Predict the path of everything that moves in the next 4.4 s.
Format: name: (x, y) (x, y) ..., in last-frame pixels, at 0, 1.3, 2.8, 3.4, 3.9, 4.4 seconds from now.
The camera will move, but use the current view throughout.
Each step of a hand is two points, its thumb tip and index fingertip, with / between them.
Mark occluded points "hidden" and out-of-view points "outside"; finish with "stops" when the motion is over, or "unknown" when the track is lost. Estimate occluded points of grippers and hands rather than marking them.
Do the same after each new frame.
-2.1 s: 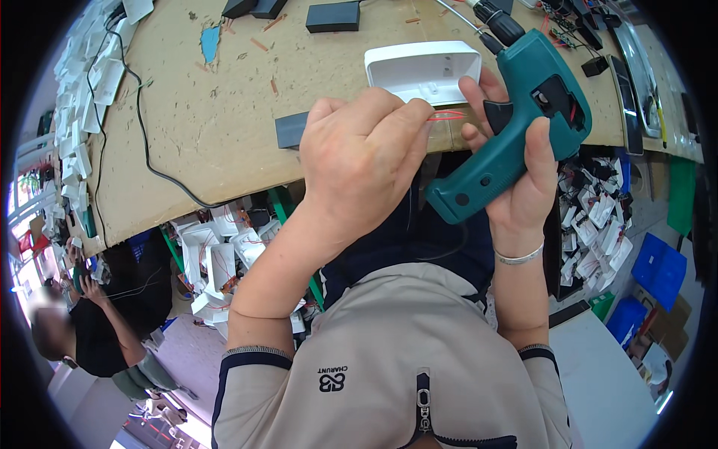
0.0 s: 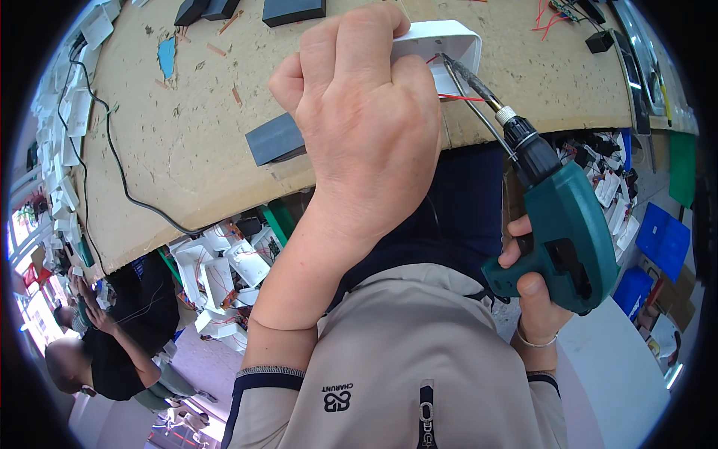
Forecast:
teal soldering gun: (567, 230) (566, 226) (567, 229) (574, 251) (594, 270) (599, 266)
left hand: (414, 91)/(417, 79) (418, 90)/(420, 75) (428, 91)/(430, 72) (432, 89)/(434, 70) (442, 85)/(446, 66) unknown
right hand: (529, 279)/(537, 207) (518, 281)/(538, 210) (525, 290)/(547, 202) (531, 311)/(550, 221) (551, 326)/(566, 234) (561, 317)/(579, 225)

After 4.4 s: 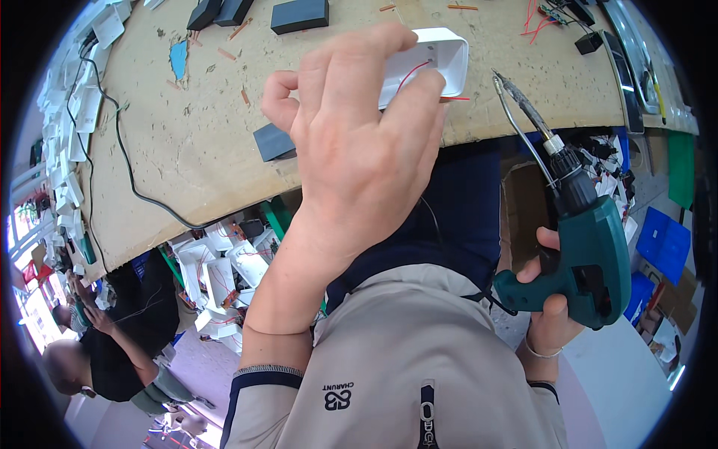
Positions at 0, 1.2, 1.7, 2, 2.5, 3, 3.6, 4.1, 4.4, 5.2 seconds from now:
teal soldering gun: (592, 256) (578, 254) (572, 226) (569, 218) (569, 208) (570, 205) (575, 208) (571, 203) (569, 205) (571, 211)
right hand: (556, 306)/(572, 220) (538, 313)/(551, 224) (530, 284)/(547, 200) (529, 275)/(543, 195) (529, 266)/(540, 190) (528, 266)/(544, 197) (530, 269)/(548, 192) (520, 265)/(539, 201) (524, 268)/(545, 193) (524, 276)/(553, 190)

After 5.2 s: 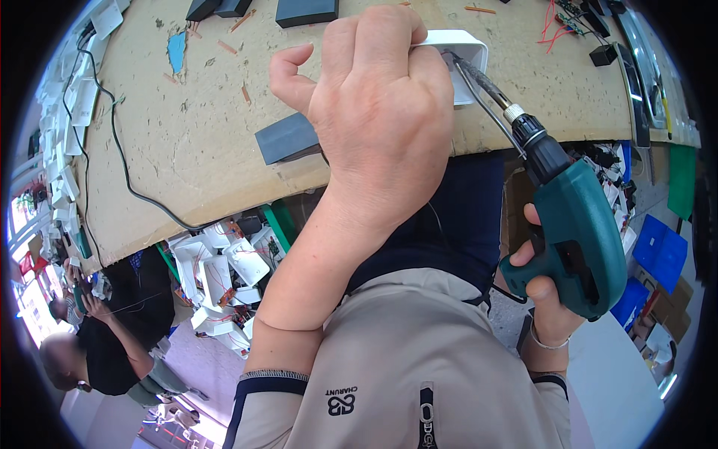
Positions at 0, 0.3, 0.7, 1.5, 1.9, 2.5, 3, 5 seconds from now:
teal soldering gun: (578, 229) (577, 228) (576, 227) (578, 246) (580, 242) (575, 224) (573, 223) (594, 265)

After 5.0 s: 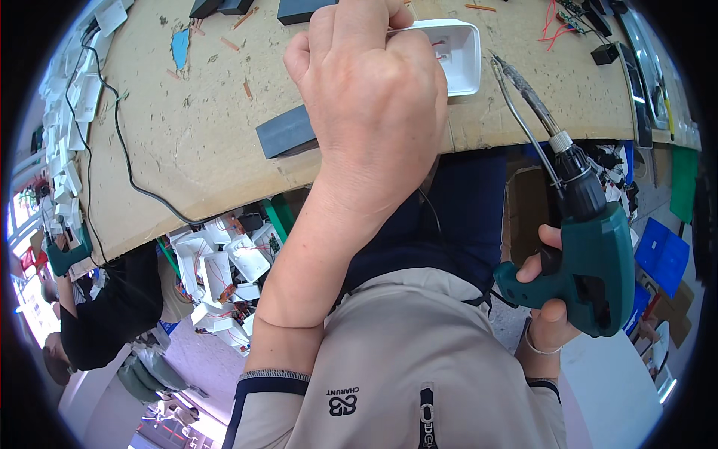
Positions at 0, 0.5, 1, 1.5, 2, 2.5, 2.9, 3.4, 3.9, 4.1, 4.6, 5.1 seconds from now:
teal soldering gun: (596, 264) (597, 261) (610, 253) (621, 263) (632, 194) (635, 185) (619, 193) (635, 194) (635, 192) (630, 201) (633, 223) (636, 229)
white plastic case: hidden (434, 54) (435, 49) (367, 120) (173, 332) (235, 335) hidden hidden hidden hidden hidden hidden
white plastic case: hidden hidden hidden hidden hidden hidden hidden outside hidden outside (414, 43) (414, 43)
black module with red wires: hidden (287, 132) (284, 131) (218, 304) (208, 355) hidden hidden hidden hidden hidden hidden hidden
right hand: (550, 317)/(567, 223) (551, 316)/(571, 222) (567, 305)/(590, 213) (584, 279)/(593, 234) (616, 249)/(587, 160) (617, 237)/(584, 150) (610, 249)/(589, 156) (622, 239)/(612, 165) (624, 239)/(613, 163) (618, 255)/(610, 170) (613, 274)/(617, 191) (616, 272)/(618, 195)

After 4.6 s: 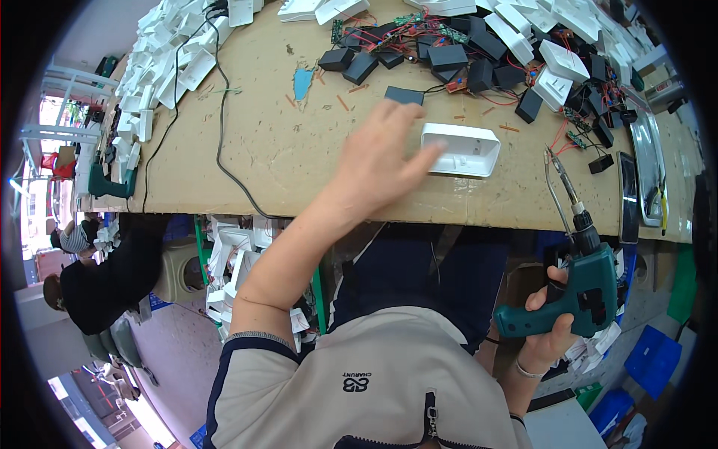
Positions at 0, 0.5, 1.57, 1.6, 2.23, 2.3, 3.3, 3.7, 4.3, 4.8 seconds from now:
teal soldering gun: (590, 286) (594, 292) (559, 197) (558, 192) (566, 177) (580, 191) (546, 293) (544, 294) (557, 297) (536, 302)
black module with red wires: hidden hidden (331, 166) (333, 167) (354, 178) (357, 179) (357, 165) hidden hidden hidden
left hand: (429, 139)/(415, 111) outside (418, 206)/(432, 192) (420, 208)/(433, 194) (447, 204)/(461, 195) (451, 195)/(461, 187) (463, 151)/(459, 147) (474, 148)/(479, 144) (471, 148)/(469, 145) (479, 148)/(475, 145)
right hand: (569, 321)/(582, 265) (572, 321)/(584, 269) (561, 235)/(544, 182) (560, 227)/(542, 177) (571, 205)/(547, 160) (581, 227)/(564, 175) (514, 323)/(521, 279) (513, 323)/(522, 278) (525, 330)/(538, 276) (502, 327)/(516, 283)

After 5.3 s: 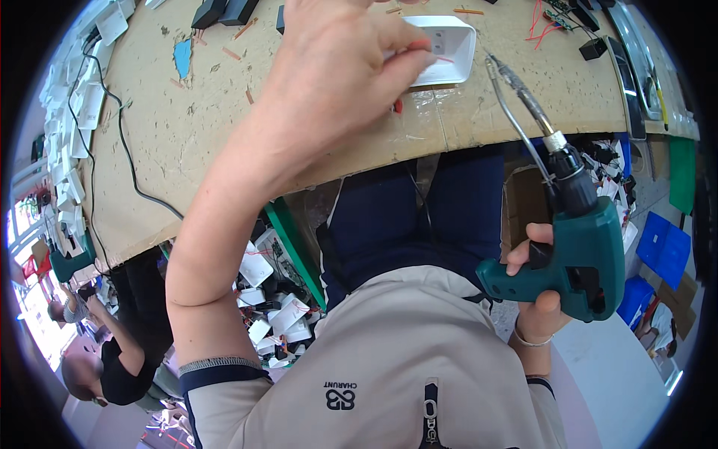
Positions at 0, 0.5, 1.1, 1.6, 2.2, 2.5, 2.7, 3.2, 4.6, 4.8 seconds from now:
teal soldering gun: (588, 254) (598, 252) (599, 247) (598, 245) (577, 229) (575, 220) (570, 212) (569, 200) (576, 188) (576, 187)
white plastic case: (427, 51) (406, 49) (406, 49) (406, 49) (419, 48) stops
left hand: (426, 62)/(422, 44) (390, 100)/(406, 56) (436, 116)/(445, 99) (428, 99)/(432, 89) (420, 68)/(418, 53) (420, 60)/(418, 50) (435, 39)/(434, 34) (435, 42)/(434, 36) (433, 37)/(432, 32) (432, 36)/(430, 31)
right hand: (545, 306)/(544, 221) (560, 302)/(568, 213) (564, 296)/(571, 211) (566, 292)/(572, 208) (550, 280)/(546, 205) (544, 271)/(540, 199) (542, 263)/(540, 193) (541, 251)/(545, 180) (541, 238)/(552, 181) (540, 238)/(552, 182)

